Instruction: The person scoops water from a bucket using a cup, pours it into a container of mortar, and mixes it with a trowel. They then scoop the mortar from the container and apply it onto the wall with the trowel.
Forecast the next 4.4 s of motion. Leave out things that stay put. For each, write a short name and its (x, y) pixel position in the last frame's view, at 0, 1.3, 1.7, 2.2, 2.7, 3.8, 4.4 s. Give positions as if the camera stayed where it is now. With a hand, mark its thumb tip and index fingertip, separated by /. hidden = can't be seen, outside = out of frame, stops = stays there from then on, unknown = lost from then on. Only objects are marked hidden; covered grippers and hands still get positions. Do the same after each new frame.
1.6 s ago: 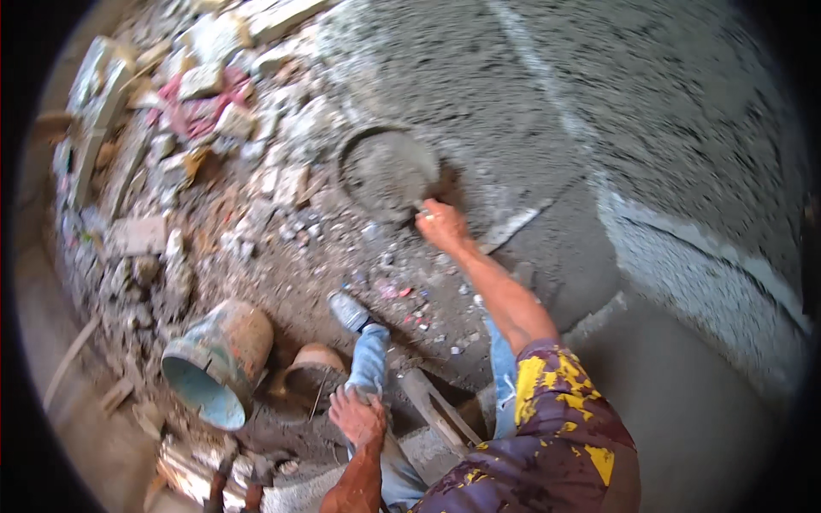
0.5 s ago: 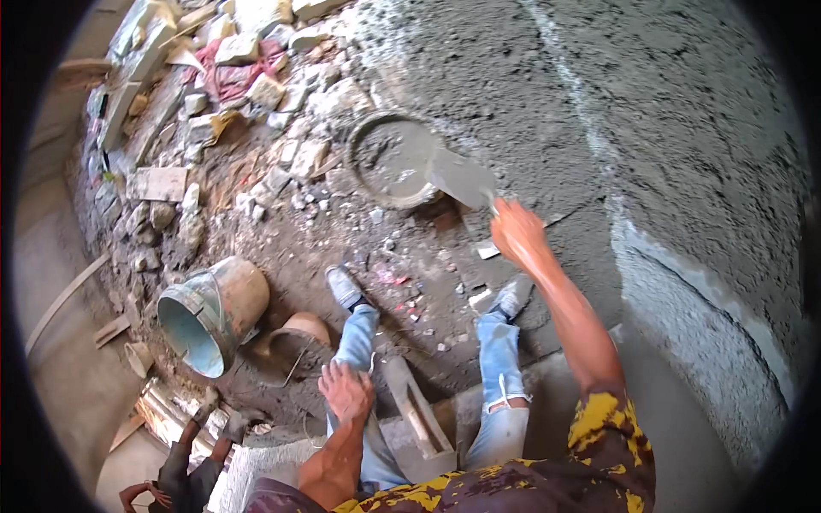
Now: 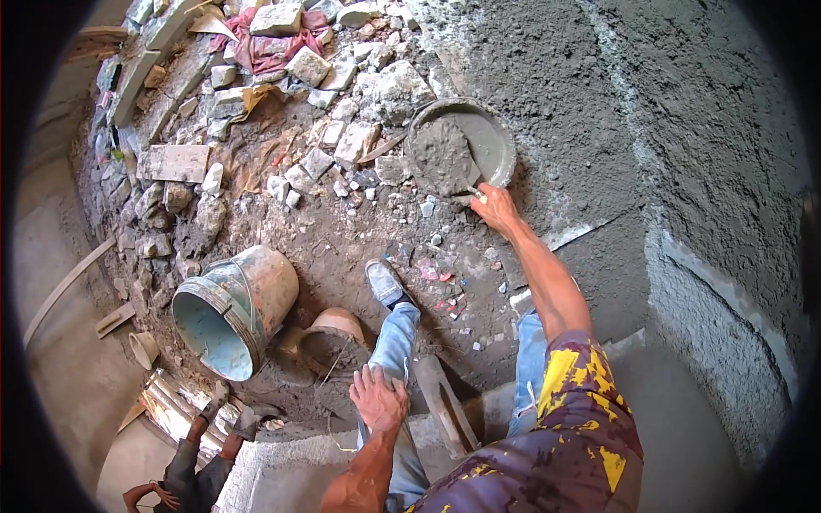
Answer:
metal trowel with wooden handle: (454, 172) (576, 194) (457, 166) (457, 171) (658, 83) (473, 167) (438, 147)
left hand: (397, 382)/(376, 368) (415, 376)/(396, 363) (397, 383)/(375, 369) (402, 379)/(380, 365) (430, 381)/(411, 371) (404, 380)/(381, 366) (432, 384)/(410, 373)
right hand: (472, 197)/(480, 192) (591, 233)/(594, 226) (464, 189)/(471, 184) (477, 203)/(479, 195) (666, 109)/(651, 101) (487, 201)/(493, 192) (527, 178)/(504, 174)

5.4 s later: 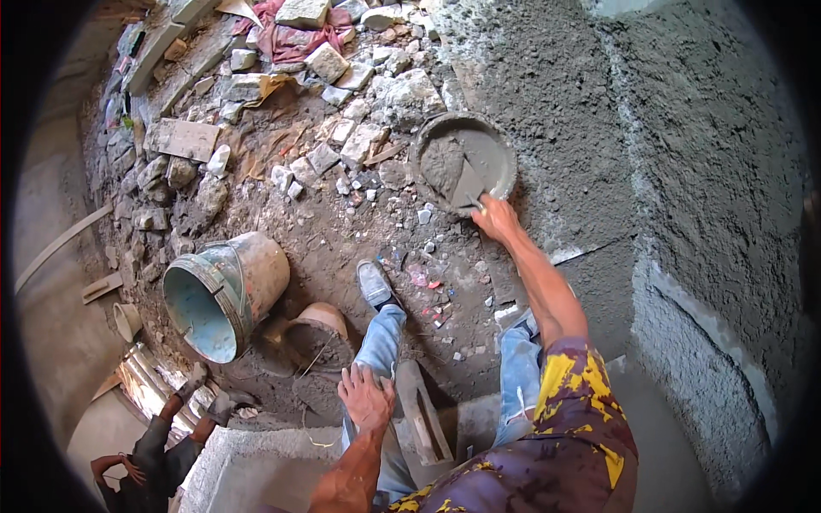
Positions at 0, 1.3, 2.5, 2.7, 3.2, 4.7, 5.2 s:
metal trowel with wooden handle: (463, 183) (533, 193) (536, 302) (765, 265) (514, 160) (661, 276) (469, 171)
left hand: (387, 381)/(367, 366) (398, 377)/(377, 362) (402, 376)/(383, 363) (403, 375)/(384, 361) (392, 380)/(374, 365) (400, 381)/(382, 368) (383, 381)/(363, 366)
right hand: (478, 210)/(482, 204) (558, 226)/(564, 223) (532, 319)/(513, 311) (739, 294)/(735, 291) (522, 187)/(523, 184) (656, 320)/(656, 319) (476, 190)/(481, 190)

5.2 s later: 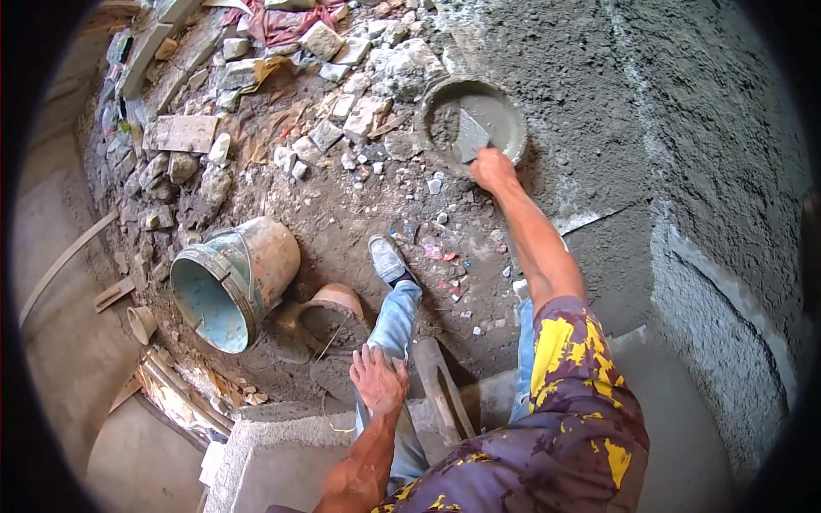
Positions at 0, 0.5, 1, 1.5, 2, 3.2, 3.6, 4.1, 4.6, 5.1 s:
metal trowel with wooden handle: (472, 139) (470, 124) (729, 274) (560, 186) (476, 149) (735, 288) (511, 123) (473, 134) (510, 265) (653, 136)
left hand: (398, 361)/(377, 347) (405, 357)/(382, 342) (420, 358)/(400, 346) (414, 356)/(394, 341) (396, 361)/(375, 346) (410, 349)/(392, 340) (404, 359)/(383, 343) (399, 352)/(381, 337) (414, 353)/(394, 341) (421, 351)/(401, 341)
right hand: (482, 157)/(487, 156) (486, 177)/(491, 176) (703, 303)/(697, 305) (588, 228)/(589, 219) (493, 174)/(498, 168) (720, 331)/(719, 331) (519, 146)/(521, 146) (500, 174)/(504, 170) (567, 234)/(539, 235) (671, 195)/(674, 189)

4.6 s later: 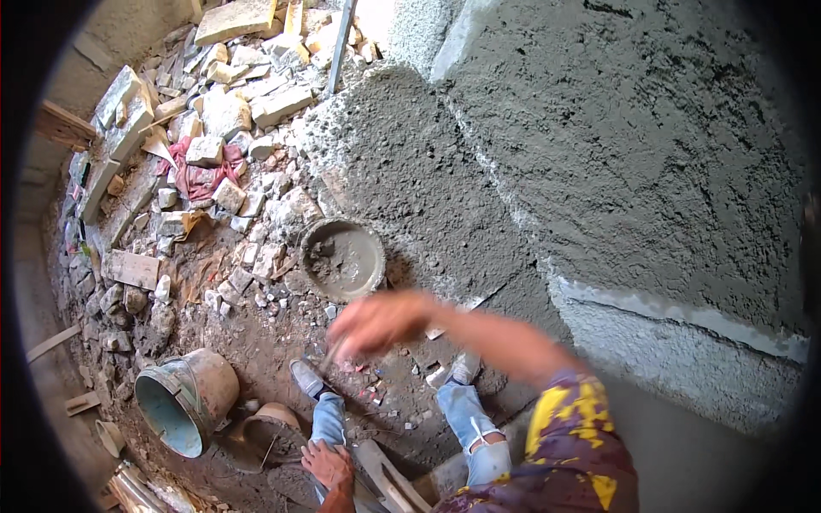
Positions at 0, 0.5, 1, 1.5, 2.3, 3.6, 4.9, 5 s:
metal trowel with wooden handle: (321, 362) (460, 225) (346, 273) (301, 267) (544, 104) (207, 358) (347, 274) (347, 276)
left hand: (338, 448)/(319, 440) (343, 446)/(325, 440) (326, 455)/(307, 445) (329, 446)/(311, 438) (342, 451)/(324, 445) (334, 448)/(315, 441) (322, 454)/(303, 445) (318, 450)/(300, 442)
right hand: (349, 336)/(348, 340) (491, 266)/(495, 259) (361, 292)/(362, 287) (334, 291)/(338, 287) (546, 166)/(546, 169) (254, 366)/(268, 362) (363, 293)/(367, 285) (368, 295)/(373, 288)

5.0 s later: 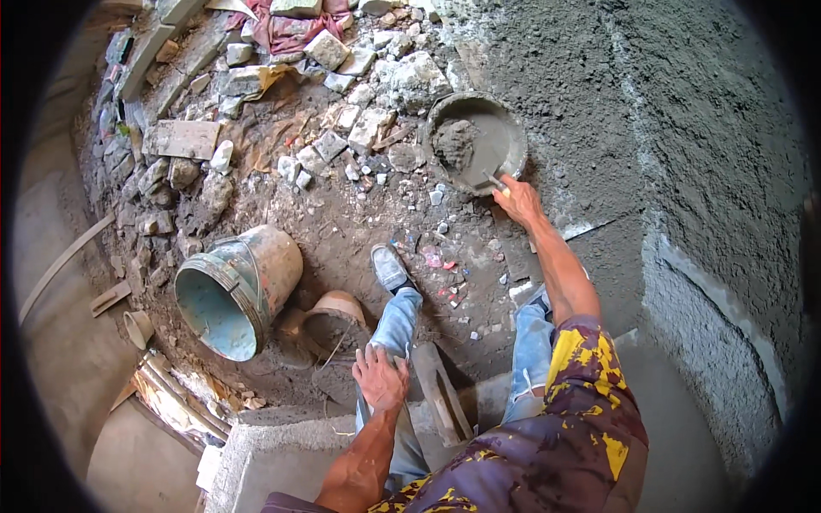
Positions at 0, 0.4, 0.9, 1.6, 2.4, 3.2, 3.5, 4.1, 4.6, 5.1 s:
metal trowel with wooden handle: (475, 164) (443, 150) (777, 219) (506, 130) (433, 178) (709, 418) (678, 393) (569, 315) (493, 149) (488, 166)
left hand: (399, 361)/(378, 348) (399, 358)/(378, 346) (426, 356)/(408, 346) (413, 363)/(393, 350) (405, 358)/(385, 348) (423, 390)/(398, 357) (340, 379)/(329, 351) (390, 289)/(374, 267) (406, 380)/(381, 368) (403, 387)/(380, 376)
right hand: (496, 191)/(500, 184) (460, 199)/(462, 196) (743, 240)/(736, 234) (509, 155)/(511, 157) (469, 225)/(475, 224) (682, 435)/(675, 435) (498, 460)/(498, 458) (564, 357)/(576, 341) (494, 176)/(495, 173) (476, 200)/(478, 201)

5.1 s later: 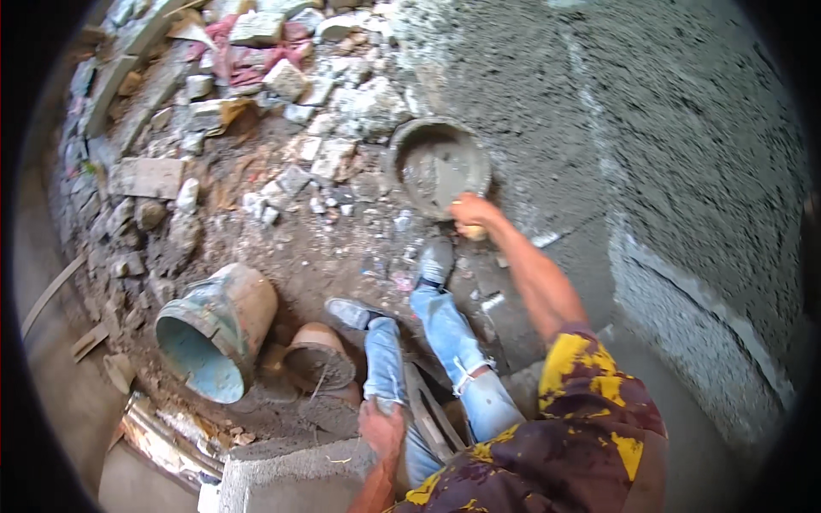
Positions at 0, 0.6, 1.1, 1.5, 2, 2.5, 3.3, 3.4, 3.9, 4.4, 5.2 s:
small translucent plastic cup: hidden hidden hidden hidden hidden hidden (281, 360) (308, 345) (475, 234) (371, 292) hidden
left hand: (389, 411)/(365, 403) (404, 400)/(378, 392) (398, 396)/(375, 394) (380, 399)/(364, 399) (387, 394)/(368, 394) (380, 391)/(363, 391) (388, 392)/(370, 390) (391, 392)/(372, 389) (393, 395)/(373, 389) (385, 394)/(366, 389) (381, 404)/(365, 400)
right hand: (441, 224)/(444, 224) (356, 216)/(368, 218) (230, 325)/(224, 321) (272, 289)/(273, 283) (317, 300)/(320, 295) (279, 300)/(282, 296) (282, 375)/(259, 347) (304, 360)/(287, 330) (460, 251)/(486, 225) (354, 310)/(365, 275) (298, 300)/(295, 277)

